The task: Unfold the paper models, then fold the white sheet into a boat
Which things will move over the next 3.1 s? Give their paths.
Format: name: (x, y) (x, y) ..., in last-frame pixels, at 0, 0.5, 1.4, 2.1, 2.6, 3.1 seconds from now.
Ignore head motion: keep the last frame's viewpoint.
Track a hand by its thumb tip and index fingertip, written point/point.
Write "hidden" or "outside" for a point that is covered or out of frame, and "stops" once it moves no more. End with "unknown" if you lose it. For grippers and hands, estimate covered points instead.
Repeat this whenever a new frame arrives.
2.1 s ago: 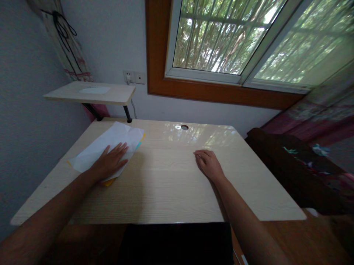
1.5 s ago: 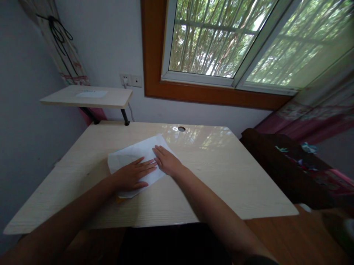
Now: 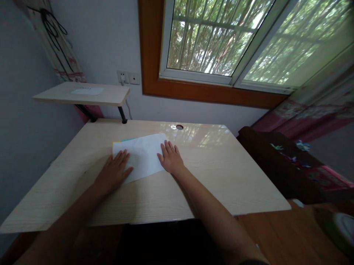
left hand: (132, 169)/(131, 156) (122, 147)/(119, 138) (127, 144)/(121, 146) (122, 146)/(122, 140) unknown
right hand: (159, 155)/(162, 145) (161, 157)/(162, 147) (163, 156)/(162, 148) (166, 152)/(166, 145) (171, 150)/(169, 142) (170, 152)/(167, 144)

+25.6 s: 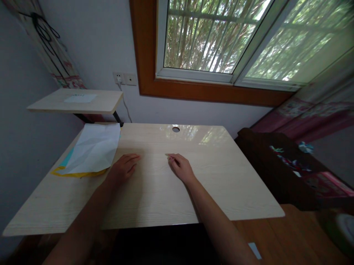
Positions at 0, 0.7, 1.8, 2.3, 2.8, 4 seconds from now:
white paper sheet: (93, 148) (96, 147) (119, 149) (132, 150) (154, 161) (154, 165)
left hand: (135, 165)/(142, 158) (83, 176)/(92, 159) unknown
right hand: (172, 159)/(167, 155) (170, 161)/(165, 156) (170, 161)/(165, 157) (184, 153)/(180, 148) (177, 157)/(184, 146) (176, 163)/(172, 154)

